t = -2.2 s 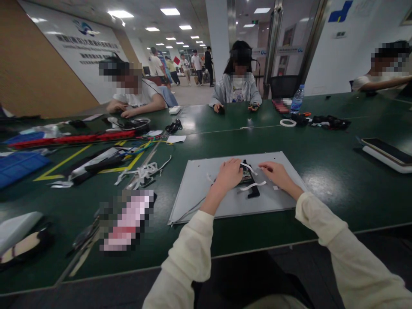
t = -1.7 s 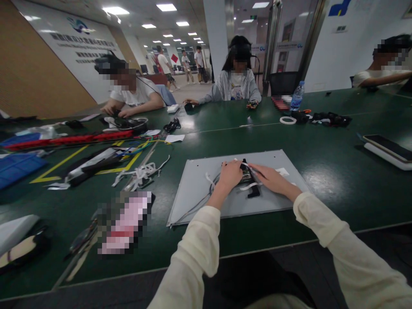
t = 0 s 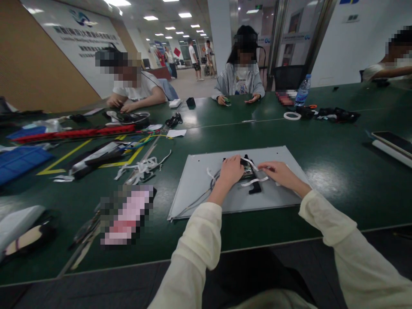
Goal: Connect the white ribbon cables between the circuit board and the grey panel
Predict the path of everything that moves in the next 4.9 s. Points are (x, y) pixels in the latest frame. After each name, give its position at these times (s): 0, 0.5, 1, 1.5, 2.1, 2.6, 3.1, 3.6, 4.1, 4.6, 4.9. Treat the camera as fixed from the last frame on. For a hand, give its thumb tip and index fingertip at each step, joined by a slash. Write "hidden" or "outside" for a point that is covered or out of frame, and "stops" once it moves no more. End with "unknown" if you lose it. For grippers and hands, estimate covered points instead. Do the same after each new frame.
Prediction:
white ribbon strip: (254, 181) (254, 181) (254, 181) (257, 171) (257, 181) (256, 181) (256, 185) stops
white ribbon strip: (210, 174) (210, 174) (210, 174) (210, 174) (210, 174) (210, 174) (213, 178) (214, 181) (215, 184) (211, 182) (212, 182)
left hand: (240, 164)/(242, 159) (237, 159)/(238, 147) (237, 162)/(242, 151) (257, 169)/(260, 169) (252, 179)/(254, 175) (251, 183)/(251, 178) (241, 180)/(242, 176) (209, 172)/(208, 170) (208, 173)/(209, 172) (207, 175)/(209, 175) (207, 177)/(210, 172)
right hand: (264, 170)/(257, 169) (264, 168)/(263, 170) (259, 179)/(260, 180) (261, 172)/(263, 173) (261, 177)/(259, 174) (261, 179)/(262, 174) (270, 173)/(266, 170) (266, 173)/(262, 171) (241, 185)/(230, 178) (220, 209)/(214, 196) (221, 208)/(214, 196)

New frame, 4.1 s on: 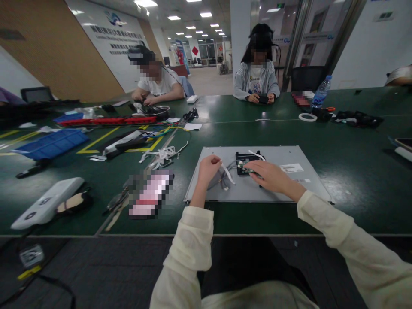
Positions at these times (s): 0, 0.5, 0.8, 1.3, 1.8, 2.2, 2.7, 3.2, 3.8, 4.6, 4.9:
grey metal panel: (254, 173) (254, 173) (254, 173) (254, 173) (254, 173) (254, 173) (255, 172) (284, 163) (328, 166) (337, 162) (339, 161)
white ribbon strip: (227, 173) (223, 170) (223, 170) (226, 173) (227, 174) (292, 137) stops
left hand: (220, 162)/(221, 162) (220, 165)/(221, 165) (220, 166)/(223, 162) (225, 169)/(228, 168) (227, 169)/(225, 166) (213, 156)/(216, 158) (212, 158)/(215, 157) (213, 159)/(215, 159) (214, 161)/(216, 160) (217, 163)/(219, 160) (218, 164)/(219, 161)
right hand: (252, 175)/(242, 168) (231, 194)/(226, 183) (232, 194)/(226, 183) (231, 193)/(226, 183) (234, 191)/(230, 188) (234, 208)/(223, 195) (235, 199)/(224, 185) (248, 168)/(245, 158) (279, 151)/(282, 144) unknown

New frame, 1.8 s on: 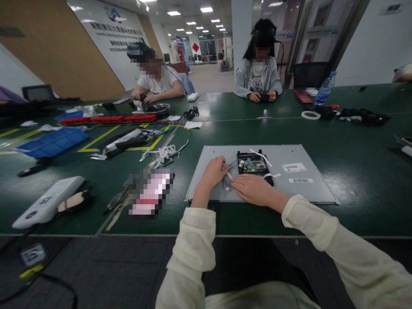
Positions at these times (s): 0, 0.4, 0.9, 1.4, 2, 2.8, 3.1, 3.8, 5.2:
grey metal panel: (256, 173) (256, 173) (257, 172) (287, 163) (332, 165) (341, 162) (344, 161) stops
white ribbon strip: (229, 174) (300, 137) stops
left hand: (228, 168)/(226, 165) (214, 155)/(217, 156) (213, 157)/(216, 156) (214, 158)/(216, 158) (215, 160)/(217, 159) (218, 162)/(220, 159) (219, 163)/(221, 160) (223, 164)/(224, 162) (223, 163)/(225, 163)
right hand: (236, 191)/(231, 188) (235, 208)/(224, 195) (236, 199)/(225, 185) (250, 167)/(246, 157) (282, 150)/(284, 143) unknown

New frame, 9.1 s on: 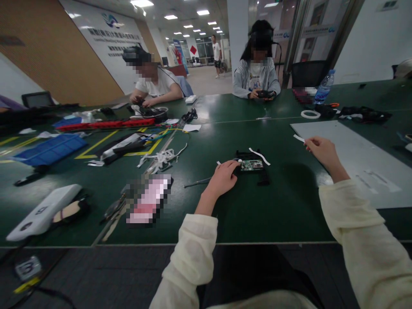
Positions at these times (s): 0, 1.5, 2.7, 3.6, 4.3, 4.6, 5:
grey metal panel: (350, 159) (350, 159) (348, 160) (346, 159) (326, 161) (316, 164) (300, 170)
circuit board in black bracket: (252, 165) (254, 159) (252, 164) (253, 164) (248, 153) (248, 148) (237, 142)
white ribbon strip: (301, 139) (225, 167) (229, 170) (230, 170) (222, 165) (220, 164) (204, 163)
white ribbon strip: (219, 163) (219, 163) hidden hidden (229, 176) stops
white ribbon strip: (260, 156) (260, 156) (260, 156) (260, 156) (257, 142) (258, 137) (247, 127)
left hand: (233, 175)/(241, 165) (246, 161)/(250, 153) (256, 174)/(250, 155) (256, 174)/(247, 152) (251, 165)/(242, 140) (252, 163)/(241, 136) (240, 157)/(229, 127)
right hand: (306, 142)/(304, 145) (231, 170)/(233, 149) (312, 149)/(321, 148) (310, 151)/(317, 149) (291, 161)/(294, 153) (279, 172)/(280, 160) (268, 182)/(265, 168)

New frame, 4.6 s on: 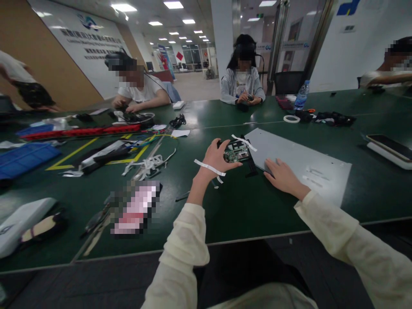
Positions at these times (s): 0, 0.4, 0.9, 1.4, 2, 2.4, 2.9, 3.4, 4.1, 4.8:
grey metal panel: (296, 163) (283, 169) (280, 173) (280, 173) (274, 168) (267, 166) (243, 180) (238, 181) (242, 179) (242, 179)
circuit board in black bracket: (236, 152) (225, 146) (210, 155) (208, 163) (213, 166) (219, 167) (242, 168) (244, 170) (248, 170) (249, 170)
white ribbon strip: (210, 167) (195, 165) (174, 180) (172, 189) (180, 191) (187, 188) (218, 178) (222, 181) (232, 172) (233, 174)
white ribbon strip: (220, 179) (218, 178) (216, 178) (229, 168) (305, 153) (294, 151) (273, 151) (270, 149) (256, 155) (257, 155)
white ribbon strip: (245, 142) (234, 133) (217, 140) (215, 148) (220, 152) (227, 155) (250, 159) stops
left hand: (240, 165)/(229, 141) (229, 160)/(217, 133) (213, 171)/(199, 140) (212, 176)/(196, 149) (216, 179)/(202, 153) (221, 181)/(210, 153) (245, 180)/(236, 155) (247, 180)/(237, 156) (245, 161)/(248, 156) (247, 162)/(250, 156)
right hand: (266, 173)/(266, 162) (256, 183)/(253, 170) (214, 178)/(215, 177) (231, 168)/(230, 172) (308, 159)/(305, 156) (298, 155)/(296, 156) (279, 155)/(278, 157) (276, 153)/(274, 155) (261, 161)/(258, 164) (261, 161)/(261, 164)

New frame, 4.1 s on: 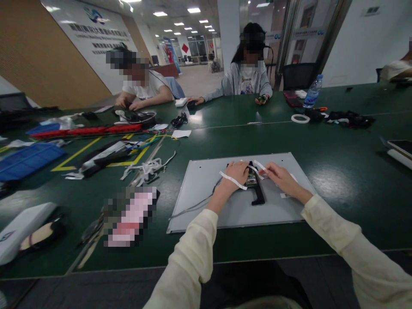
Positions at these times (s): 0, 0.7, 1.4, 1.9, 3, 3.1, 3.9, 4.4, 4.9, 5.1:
circuit board in black bracket: (250, 179) (251, 179) (252, 180) (245, 184) stops
white ribbon strip: (233, 180) (234, 183) (232, 185) (230, 184) (236, 207) (232, 208) (222, 212) (228, 169) (217, 187) (217, 188)
white ribbon strip: (259, 166) (261, 165) (263, 164) (260, 178) (261, 192) (261, 192) (268, 197) stops
left hand: (248, 169)/(251, 163) (250, 170)/(254, 164) (252, 170)/(255, 165) (258, 177)/(253, 182) (251, 194)/(246, 194) (247, 195)/(242, 195) (240, 198)/(239, 198) (219, 206)/(213, 190) (210, 202)/(215, 196) (210, 201)/(216, 194)
right hand: (265, 171)/(262, 173) (265, 170)/(266, 173) (267, 170)/(268, 173) (265, 180)/(261, 180) (271, 189)/(268, 181) (273, 188)/(269, 182) (243, 228)/(234, 227) (242, 184)/(236, 180) (230, 193)/(224, 192) (227, 196)/(224, 195)

